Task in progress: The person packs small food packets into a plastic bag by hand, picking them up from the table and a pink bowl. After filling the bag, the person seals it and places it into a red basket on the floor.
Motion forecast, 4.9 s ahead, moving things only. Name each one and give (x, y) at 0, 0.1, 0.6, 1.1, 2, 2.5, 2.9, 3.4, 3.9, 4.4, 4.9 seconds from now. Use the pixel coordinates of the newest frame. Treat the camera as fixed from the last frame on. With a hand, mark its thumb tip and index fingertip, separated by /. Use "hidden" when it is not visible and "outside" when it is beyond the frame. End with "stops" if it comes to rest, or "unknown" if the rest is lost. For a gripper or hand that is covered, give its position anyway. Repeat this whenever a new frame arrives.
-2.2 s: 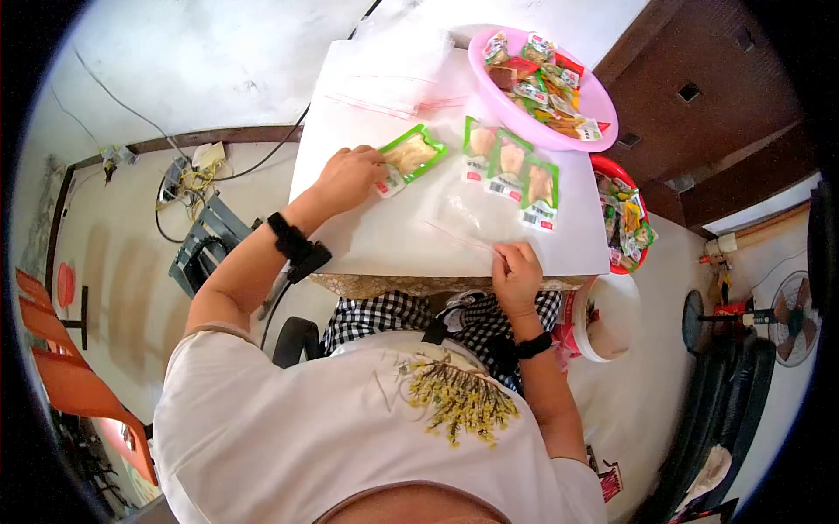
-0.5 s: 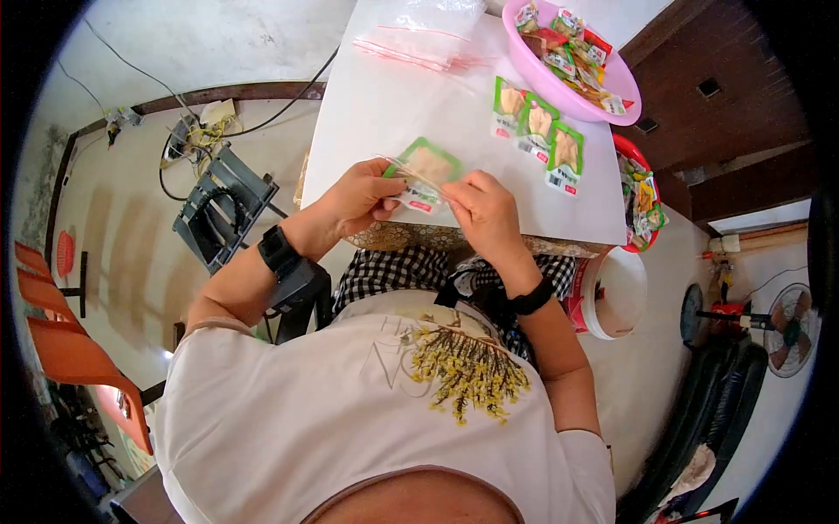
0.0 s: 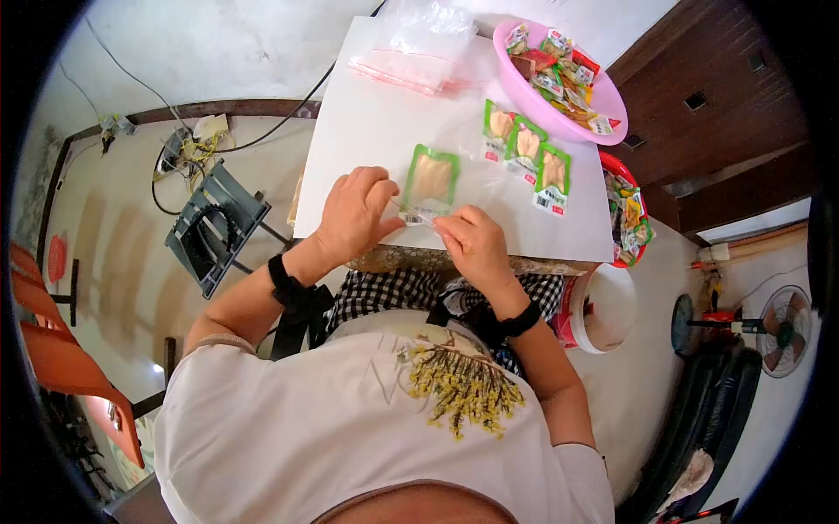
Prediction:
clear zip bag: (439, 177) (440, 176) (455, 170) (463, 169) (473, 158) (460, 175) (462, 180) (462, 180) (443, 187) (429, 172) (447, 171)
green food packet: (430, 183) (432, 181) (441, 169) (454, 150) (460, 131) (442, 142) stops
green food packet: (552, 179) (552, 179) (552, 179) (552, 179) (552, 179) (555, 177) (550, 182) (554, 178) (364, 148) (386, 266) (443, 201)
left hand: (394, 220)/(398, 185) (410, 221)/(421, 188) (418, 199)/(416, 197) (442, 181)/(442, 177) (440, 159)/(444, 152) (400, 188)/(409, 169) (424, 212)/(434, 176) (498, 218)/(498, 190) (348, 183)/(354, 154) (367, 276)/(379, 266) (421, 232)/(429, 220)
right hand: (443, 233)/(441, 225) (442, 234)/(440, 226) (449, 235)/(448, 228) (458, 228)/(458, 223) (482, 225)/(473, 207) (550, 190)/(569, 176) (556, 200)/(577, 193) (563, 209)/(559, 202) (454, 252)/(478, 224) (456, 229)/(462, 229) (454, 234)/(458, 233)

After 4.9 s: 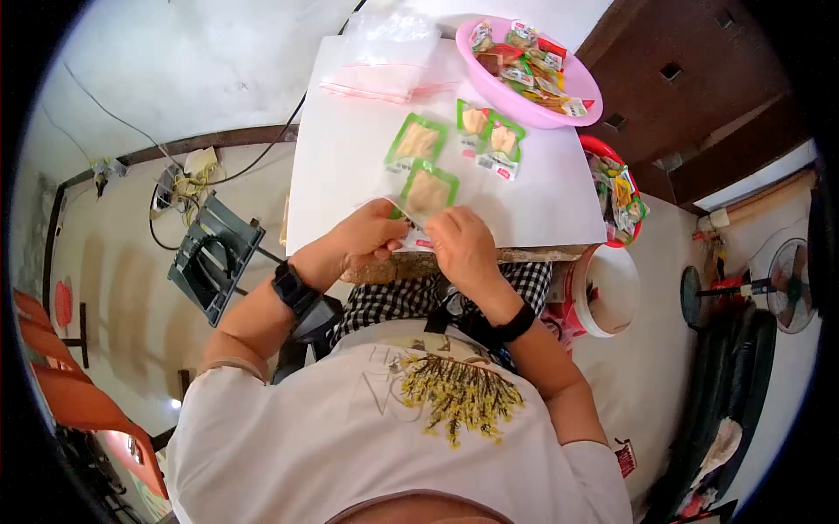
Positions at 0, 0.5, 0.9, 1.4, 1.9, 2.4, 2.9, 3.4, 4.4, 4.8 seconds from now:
clear zip bag: (422, 173) (435, 174) (440, 172) (438, 173) (433, 185) (433, 185) (433, 185) (433, 185) (423, 179) (429, 173)
green food packet: (423, 203) (451, 187) (462, 168) (459, 158) stops
green food packet: (499, 145) (499, 145) (499, 145) (499, 145) (506, 149) (523, 184) (520, 209) (472, 240) (325, 191) (368, 245)
left hand: (405, 234)/(412, 223) (439, 211)/(443, 199) (450, 197)/(454, 180) (456, 201)/(463, 167) (430, 256)/(442, 256) (405, 264)/(421, 259) (430, 280)/(443, 276) (473, 244)/(482, 231) (297, 208)/(300, 201) (326, 255)/(341, 241)
right hand: (436, 233)/(439, 231) (442, 227)/(448, 225) (442, 224)/(448, 222) (447, 225)/(454, 223) (502, 164)/(530, 149) (533, 210)/(541, 179) (523, 253)/(527, 239) (480, 273)/(470, 259) (445, 219)/(450, 217) (442, 213)/(447, 206)

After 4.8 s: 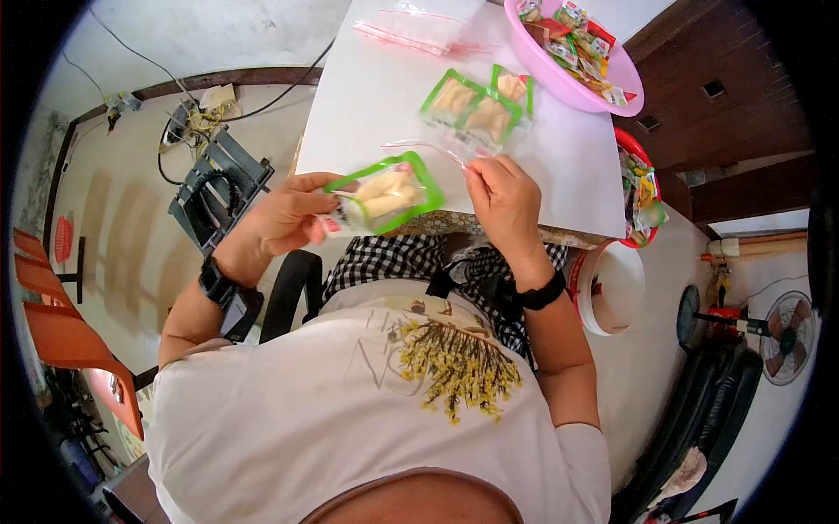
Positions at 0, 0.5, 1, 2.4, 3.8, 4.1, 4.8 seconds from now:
clear zip bag: (459, 128) (463, 123) (460, 118) (436, 125) (458, 130) (465, 128) (474, 130)
green food packet: (380, 195) (452, 130) (450, 110) (458, 106) stops
green food packet: (511, 90) (511, 90) (511, 90) (550, 93) (448, 163) (437, 169) (491, 136)
left hand: (334, 199)/(352, 187) (441, 144)/(451, 132) (447, 140)/(450, 124) (409, 159)/(422, 147) (418, 177)/(435, 164) (408, 179)/(426, 162) (467, 164)/(474, 140)
right hand: (467, 172)/(473, 167) (459, 177)/(459, 165) (441, 178)/(440, 168) (563, 110)/(562, 112) (452, 179)/(455, 176) (480, 183)/(483, 176) (472, 194)/(475, 183)

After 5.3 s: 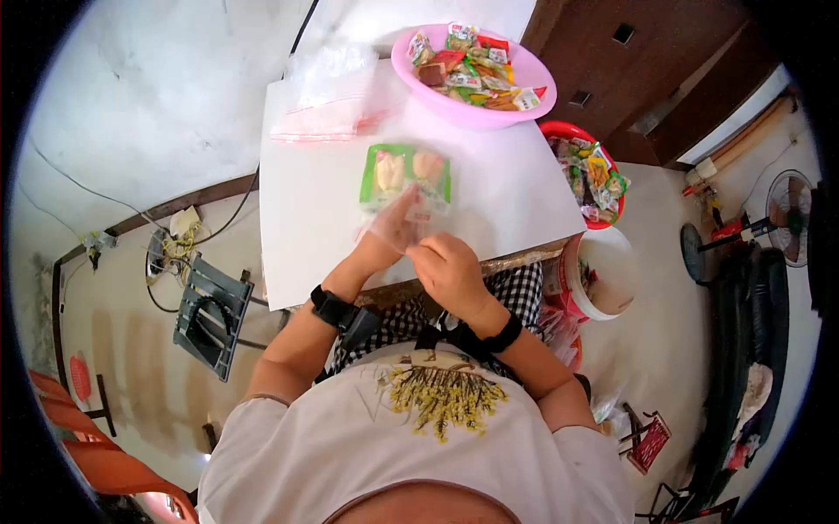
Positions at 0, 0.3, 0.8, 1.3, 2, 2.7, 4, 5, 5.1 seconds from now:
clear zip bag: (404, 199) (397, 203) (395, 206) (397, 205) (392, 198) (392, 198) (388, 207) (394, 187) (394, 187)
green snack packet: (419, 48) (419, 48) (419, 48) (419, 48) (420, 49) (442, 46) (288, 221) (382, 252) (377, 254)
left hand: (421, 232)/(416, 186) (401, 256)/(412, 215) (381, 275)/(389, 243) (380, 291)/(389, 249) (348, 212)/(337, 177) (348, 210)/(332, 177) (264, 229)/(276, 228) (358, 245)/(367, 250) (351, 244)/(360, 247)
right hand: (417, 260)/(414, 252) (409, 268)/(407, 260) (410, 278)/(406, 266) (424, 289)/(417, 272) (422, 51)/(417, 49) (440, 30)/(444, 30) (384, 264)/(394, 246) (413, 234)/(408, 225) (415, 232)/(412, 223)

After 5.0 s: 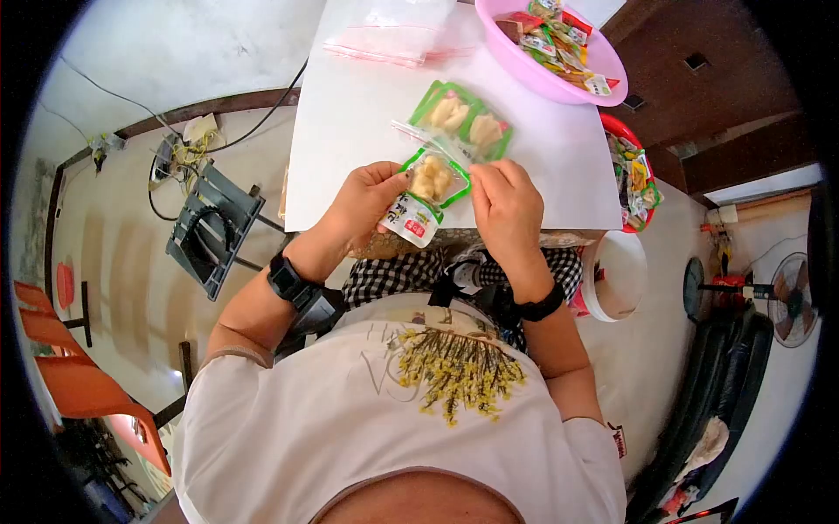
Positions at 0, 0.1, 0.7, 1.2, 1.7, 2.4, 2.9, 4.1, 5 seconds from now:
clear zip bag: (452, 128) (453, 128) (451, 139) (450, 139) (456, 142) (458, 138) (455, 145) (496, 91) (489, 126)
green snack packet: (426, 193) (421, 193) (384, 239) (410, 214) (451, 165) (476, 126) (471, 138) hidden hidden
left hand: (408, 178)/(416, 186) (400, 175)/(409, 181) (365, 220)/(377, 218) (394, 195)/(404, 199) (434, 178)/(441, 165) (466, 166)/(460, 139) (411, 190)/(428, 157) (437, 67)/(431, 56) (441, 65)/(438, 61)
right hand: (476, 181)/(475, 170) (479, 179)/(479, 169) (474, 190)/(475, 191) (468, 193)/(474, 188) (462, 193)/(462, 185) (458, 194)/(459, 188) (464, 228)/(468, 210) (575, 113)/(590, 111) (584, 124)/(606, 130)

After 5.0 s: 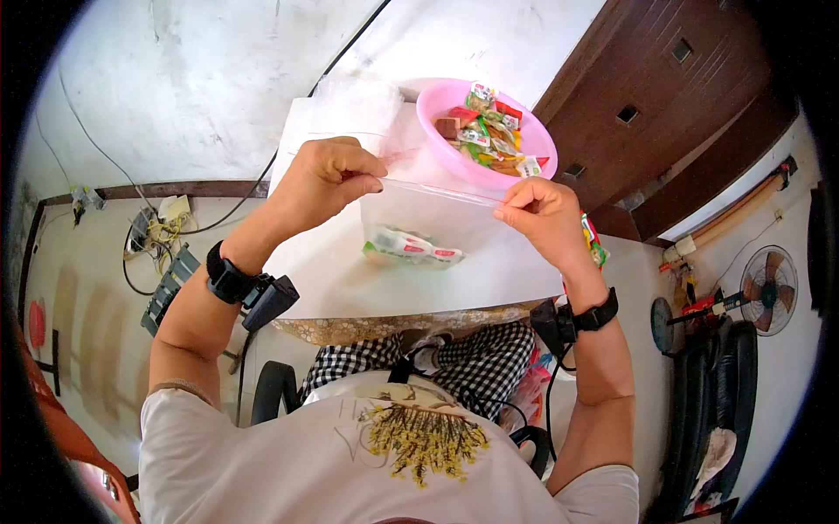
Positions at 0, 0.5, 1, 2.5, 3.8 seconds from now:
clear zip bag: (426, 223) (416, 223) (411, 235) (408, 239) (500, 277)
left hand: (377, 182)/(375, 180) (367, 179)/(364, 186) (393, 169)/(394, 155) (356, 182)/(350, 180) (462, 193)/(456, 199)
right hand: (495, 213)/(514, 215) (483, 202)/(481, 208) (465, 188)/(460, 193) (484, 216)/(488, 223) (553, 287)/(558, 284)

